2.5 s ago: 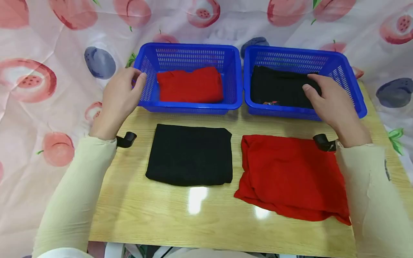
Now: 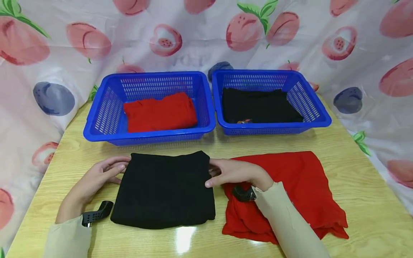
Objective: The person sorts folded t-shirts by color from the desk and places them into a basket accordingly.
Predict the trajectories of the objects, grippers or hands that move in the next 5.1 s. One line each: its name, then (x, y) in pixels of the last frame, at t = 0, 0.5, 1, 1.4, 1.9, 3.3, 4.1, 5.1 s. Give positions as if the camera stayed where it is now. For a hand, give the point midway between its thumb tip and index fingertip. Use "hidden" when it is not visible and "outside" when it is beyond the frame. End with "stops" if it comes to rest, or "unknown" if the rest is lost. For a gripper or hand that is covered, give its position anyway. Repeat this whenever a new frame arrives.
folded black t-shirt: (165, 189) (167, 183) (166, 185) (168, 182) (175, 175) (170, 176) stops
left hand: (128, 161) (132, 158) (137, 166) (134, 164) (130, 156) (137, 166) (134, 166) (133, 167)
right hand: (206, 176) (202, 171) (199, 170) (199, 164) (205, 156) (201, 156) (201, 158) (202, 160)

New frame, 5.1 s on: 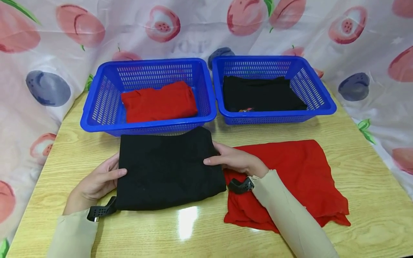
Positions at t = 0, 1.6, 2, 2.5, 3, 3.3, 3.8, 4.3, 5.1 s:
folded black t-shirt: (169, 170) (168, 159) (169, 157) (173, 157) (173, 156) (173, 154) (179, 144) (184, 130) (214, 101)
left hand: (132, 159) (117, 160) (120, 158) (126, 160) (126, 158) (125, 157) (131, 144) (133, 119) (168, 86)
right hand: (203, 151) (208, 138) (208, 139) (210, 136) (210, 135) (211, 134) (218, 125) (230, 112) (271, 91)

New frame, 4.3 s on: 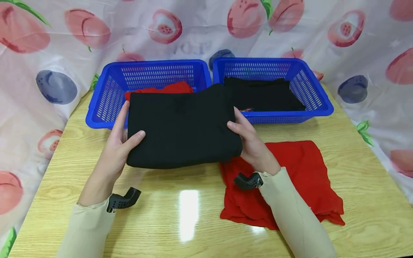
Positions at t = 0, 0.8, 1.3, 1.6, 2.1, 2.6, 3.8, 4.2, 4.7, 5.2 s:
folded black t-shirt: (183, 128) (212, 101) (234, 92) (241, 89) (250, 75) (262, 69) (276, 78) (276, 82) (274, 83) (271, 87)
left hand: (136, 118) (168, 87) (195, 78) (203, 74) (211, 73) (222, 72) (244, 81) (247, 80) (250, 84) (251, 90)
right hand: (228, 112) (266, 93) (285, 87) (294, 83) (301, 71) (313, 66) (309, 81) (305, 83) (301, 85) (295, 86)

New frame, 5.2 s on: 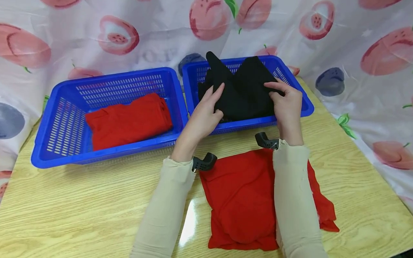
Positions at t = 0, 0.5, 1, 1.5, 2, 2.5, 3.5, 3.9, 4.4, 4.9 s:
folded black t-shirt: (245, 91) (244, 95) (242, 96) (239, 97) (238, 97) stops
left hand: (223, 96) (230, 103) (230, 102) (235, 112) (232, 114) (229, 114) (227, 114) (226, 110) (220, 115) (210, 124)
right hand: (271, 87) (271, 92) (269, 91) (269, 86) (268, 86) (267, 86) (265, 87) (266, 81) (264, 75) (260, 68)

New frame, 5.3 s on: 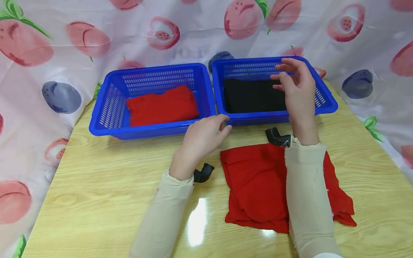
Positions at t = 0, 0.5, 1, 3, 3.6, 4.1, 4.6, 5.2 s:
folded red t-shirt: (285, 186) (285, 186) (285, 186) (279, 182) (275, 184) (251, 180) (235, 180) (222, 176)
left hand: (230, 124) (218, 141) (221, 150) (232, 140) (232, 147) (207, 143) (193, 143) (177, 146)
right hand: (282, 66) (254, 90) (260, 115) (309, 140) (300, 139) (291, 138) (277, 140) (264, 141)

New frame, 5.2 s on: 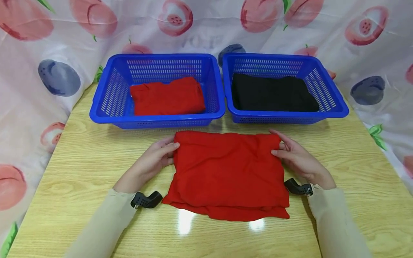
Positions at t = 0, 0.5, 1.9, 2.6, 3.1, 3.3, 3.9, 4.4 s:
folded red t-shirt: (228, 175) (228, 176) (228, 177) (222, 177) (221, 175) (221, 174) (222, 170) (215, 164)
left hand: (183, 141) (190, 161) (190, 161) (183, 159) (180, 156) (180, 155) (178, 153) (174, 147)
right hand: (273, 141) (271, 149) (266, 150) (265, 151) (267, 147) (266, 146) (268, 144) (265, 142)

